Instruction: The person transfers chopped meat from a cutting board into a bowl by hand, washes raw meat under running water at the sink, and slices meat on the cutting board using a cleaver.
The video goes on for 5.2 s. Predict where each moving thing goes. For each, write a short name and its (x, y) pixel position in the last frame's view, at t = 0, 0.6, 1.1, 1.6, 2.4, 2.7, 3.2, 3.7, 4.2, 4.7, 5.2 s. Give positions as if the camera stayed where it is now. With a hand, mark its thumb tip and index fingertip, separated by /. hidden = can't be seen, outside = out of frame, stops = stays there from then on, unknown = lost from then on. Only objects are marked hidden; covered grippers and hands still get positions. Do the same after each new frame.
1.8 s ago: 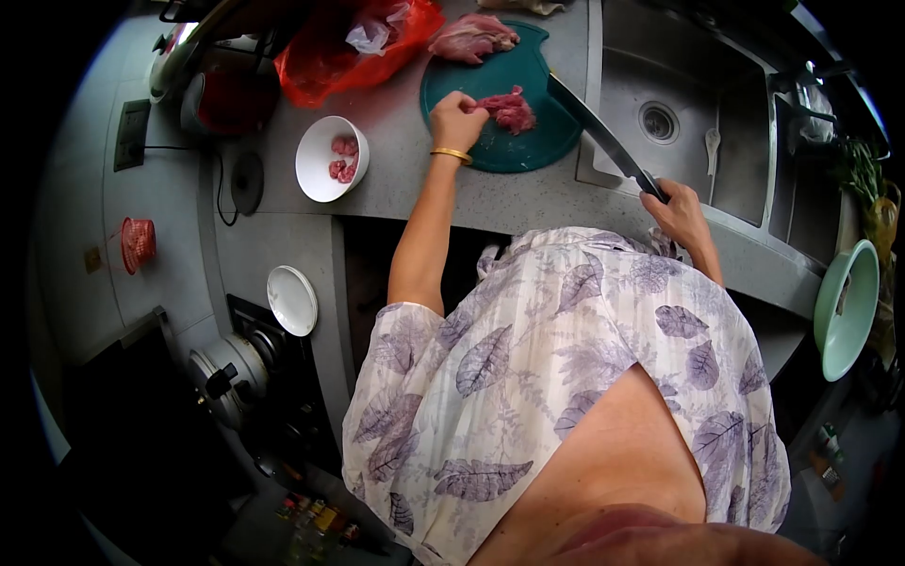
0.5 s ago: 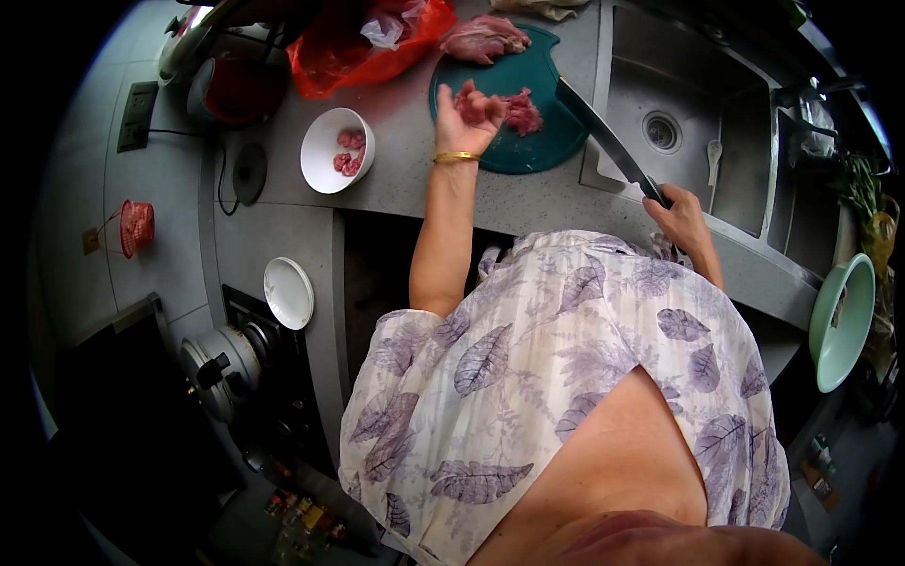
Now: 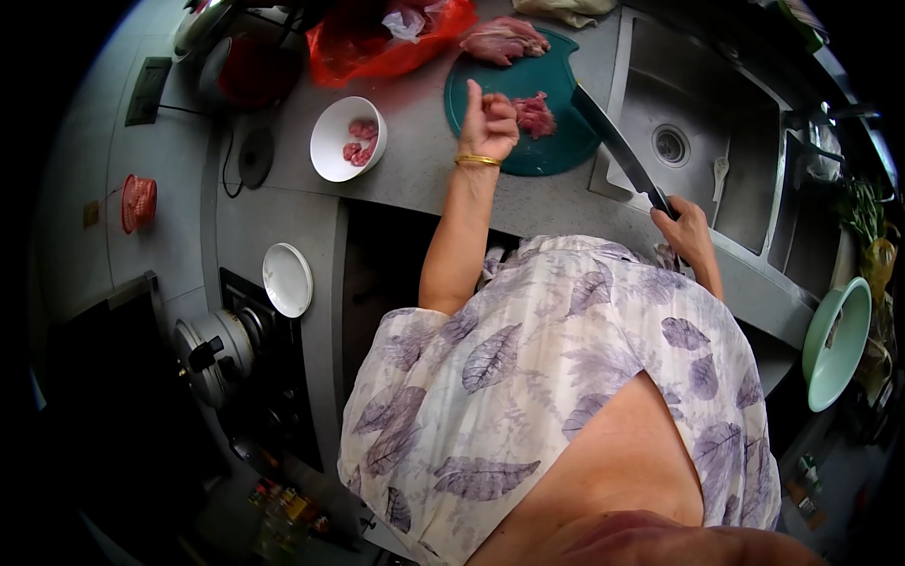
handful of chopped meat: (496, 116) (372, 130) (361, 136) hidden hidden hidden hidden hidden hidden hidden hidden
handful of chopped meat: hidden hidden hidden (516, 107) (508, 113) (511, 112) (493, 114) (492, 121) (489, 118) (501, 123) (500, 128)
left hand: (468, 78)/(483, 97) (357, 97)/(366, 119) (307, 121)/(324, 121) (513, 112)/(502, 88) (501, 118)/(499, 111) (521, 116)/(516, 97) (502, 116)/(500, 111) (497, 128)/(495, 111) (470, 98)/(486, 107) (496, 99)/(497, 103) (472, 91)/(488, 115)

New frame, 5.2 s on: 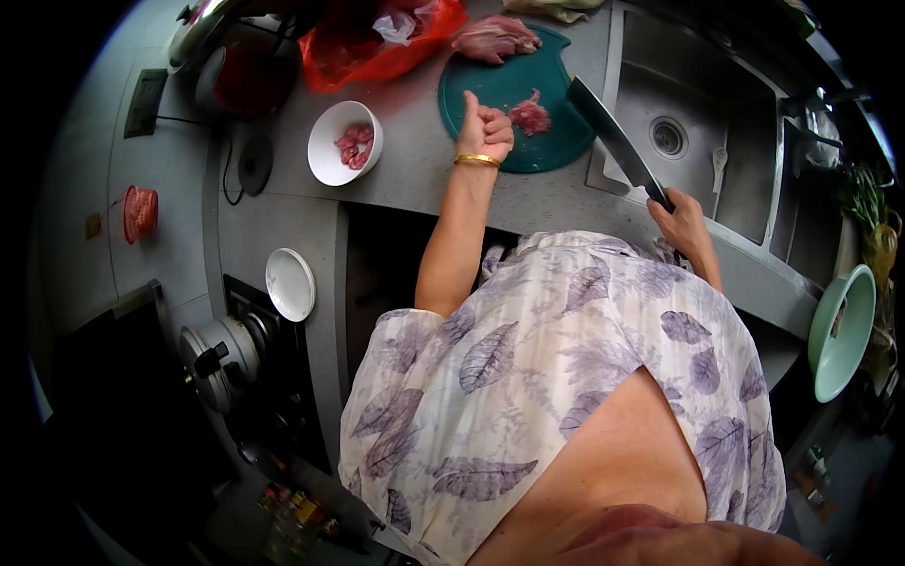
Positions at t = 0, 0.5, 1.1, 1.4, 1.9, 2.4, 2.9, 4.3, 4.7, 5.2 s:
handful of chopped meat: (493, 126) (497, 111) (455, 122) (361, 137) (360, 140) hidden hidden hidden hidden hidden
handful of chopped meat: hidden hidden (520, 117) (520, 117) (520, 117) (522, 116) (504, 111) (476, 127) (492, 128) (506, 116)
left hand: (464, 90)/(481, 114) (476, 83)/(488, 83) (430, 92)/(448, 86) (348, 110)/(360, 109) (349, 132)/(347, 138) (528, 122)/(522, 101) (514, 116)/(503, 111) (471, 113)/(474, 111) (469, 95)/(479, 119) (478, 86)/(499, 95)

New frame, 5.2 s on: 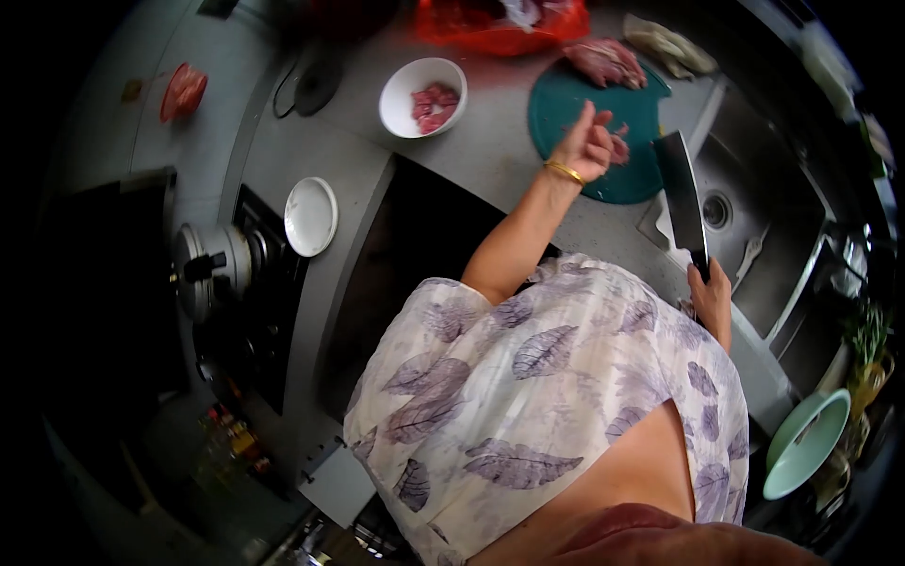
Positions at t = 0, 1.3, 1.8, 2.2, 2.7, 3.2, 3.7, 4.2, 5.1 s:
handful of chopped meat: (595, 139) (438, 101) hidden hidden hidden hidden hidden hidden hidden
handful of chopped meat: (619, 146) (619, 146) (622, 154) (620, 161) (610, 156) (599, 152) (592, 148) (590, 149) (562, 141)
left hand: (582, 101)/(599, 117) (403, 62)/(422, 68) (635, 129)/(627, 120) (625, 167)/(621, 163) (654, 150)/(648, 138) (617, 130)/(610, 122) (600, 146)/(595, 138) (600, 158)/(590, 144) (562, 111)/(567, 124)
right hand: (694, 266)/(700, 269) (697, 271)/(705, 275) (699, 273)/(706, 282) (698, 273)/(704, 275) (703, 283)/(708, 277) (696, 281)/(702, 273) (694, 265)/(699, 265) stops

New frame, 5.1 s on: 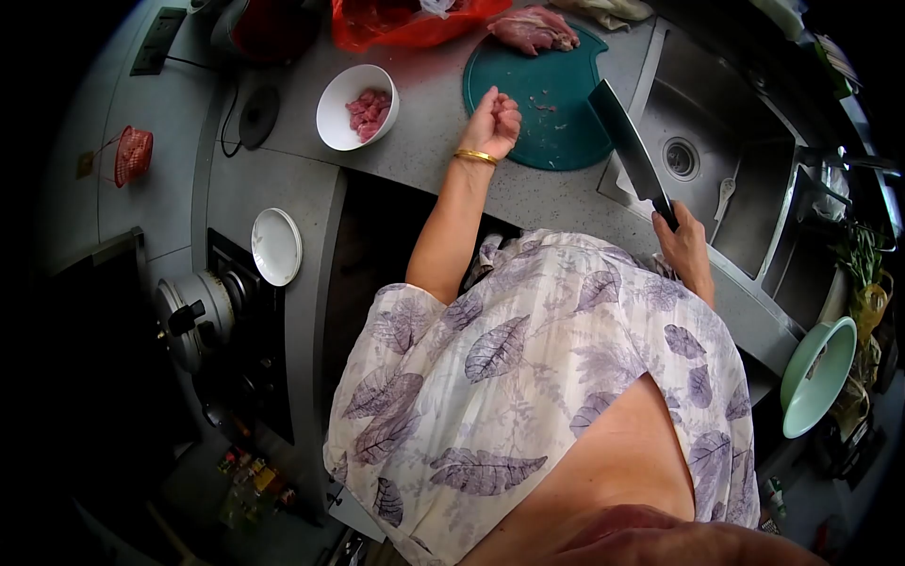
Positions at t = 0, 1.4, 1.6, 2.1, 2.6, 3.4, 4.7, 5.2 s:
handful of chopped meat: (501, 119) (509, 113) (508, 121) (507, 108) (497, 110) (382, 100) (368, 105) (368, 105)
large slab of raw meat: (533, 30) (533, 30) (533, 30) (533, 30) (533, 30) (533, 30) (543, 52) (534, 66)
left hand: (494, 89)/(500, 101) (498, 78)/(512, 91) (484, 78)/(500, 106) (493, 77)/(500, 82) (484, 72)/(504, 98) (342, 68)/(364, 76) (537, 74)/(542, 53) (494, 74)/(493, 59)
right hand: (658, 215)/(666, 211) (659, 216)/(668, 217) (660, 217)/(670, 219) (661, 215)/(671, 219) (667, 219)/(675, 222) (671, 223)/(682, 229) (665, 228)/(669, 224) (662, 227)/(670, 226)

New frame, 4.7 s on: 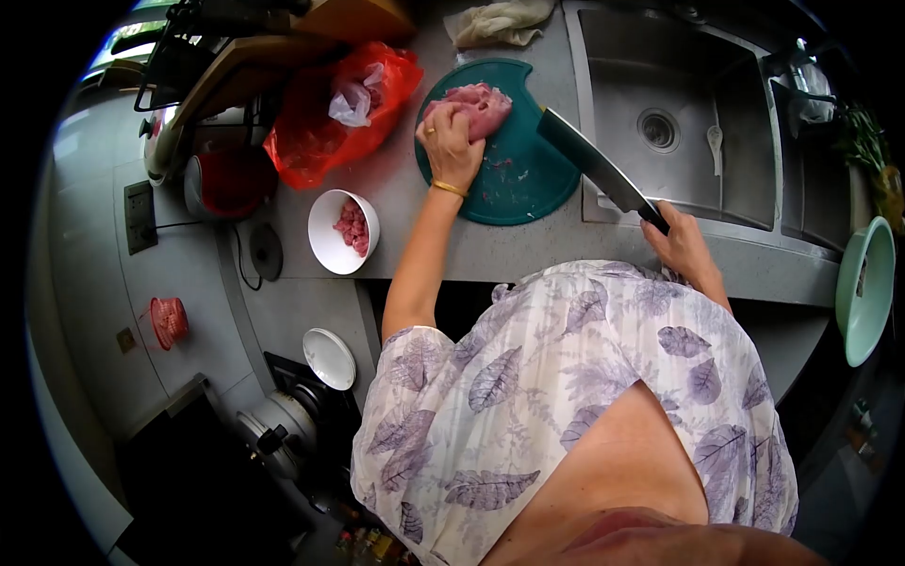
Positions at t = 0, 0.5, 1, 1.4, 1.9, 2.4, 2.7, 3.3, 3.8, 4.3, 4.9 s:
steel cleaver with black handle: (601, 168) (565, 173) (564, 173) (579, 168) (552, 169) (402, 225) (384, 228) (423, 181) (432, 187) (437, 186) (494, 186)
large slab of raw meat: (472, 110) (466, 130) (472, 128) (461, 117) (466, 119) (459, 123) (455, 125) (460, 117) (463, 127) (464, 130) (439, 118)
small chunk of raw meat: hidden hidden hidden hidden hidden hidden hidden hidden hidden (473, 166) (457, 191)
left hand: (476, 135)/(468, 116) (439, 156)/(431, 144) (456, 130)/(443, 123) (437, 114)/(442, 115) (467, 136)/(464, 141) (470, 142)/(466, 151) (482, 141)/(471, 148) (486, 146)/(474, 150) (485, 155)/(476, 155) (481, 167)/(475, 168) (445, 190)/(445, 186)
right hand: (649, 224)/(653, 216) (646, 223)/(654, 218) (644, 223)/(653, 216) (645, 224)/(653, 220) (636, 217)/(642, 207) (590, 195)/(596, 181) (582, 177)/(592, 169) (586, 144)/(592, 132) (534, 150)/(538, 139) (525, 161)/(530, 152) (564, 146)/(570, 138)

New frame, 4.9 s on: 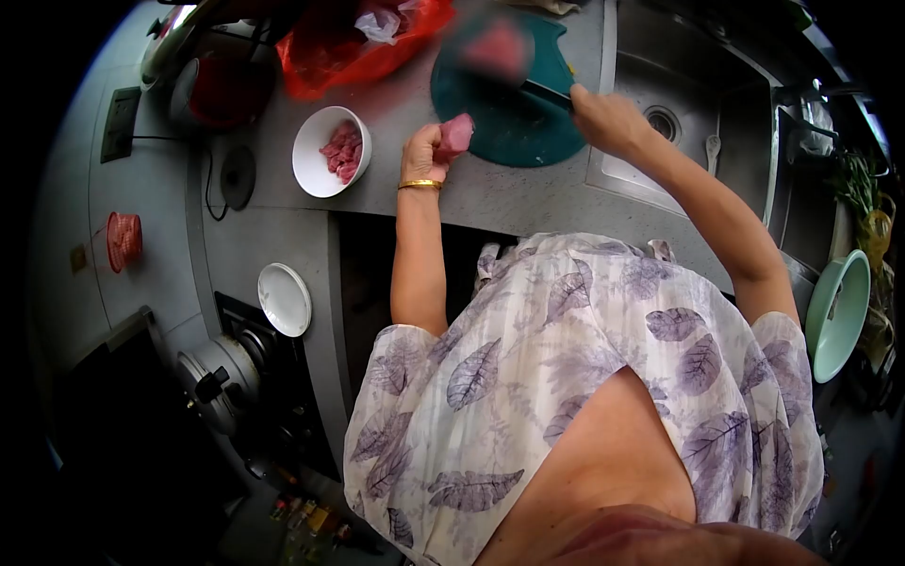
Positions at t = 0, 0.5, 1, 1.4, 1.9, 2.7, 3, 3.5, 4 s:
steel cleaver with black handle: (544, 93) (551, 78) (588, 147) (573, 129) (462, 129) stops
small chunk of raw meat: (454, 136) (504, 99) (512, 104) (478, 87) (560, 41) (734, 15) (738, 14) (725, 24) (727, 24)
plastic-wrapped faucet handle: (814, 125) (814, 125) (814, 125) (814, 125) (814, 125) (837, 85) (847, 97) (836, 100) (834, 93)
left hand: (442, 132)/(442, 128) (494, 107)/(488, 88) (520, 115)/(499, 102) (475, 90)/(475, 72) (564, 26)/(568, 11) outside outside (748, 15)/(747, 6) outside/(731, 5)
right hand: (579, 111)/(586, 105) (627, 136)/(641, 128) (668, 199)/(677, 185) (625, 184)/(633, 165) (653, 135)/(650, 121) (780, 65)/(786, 69) (783, 76)/(787, 80) stops

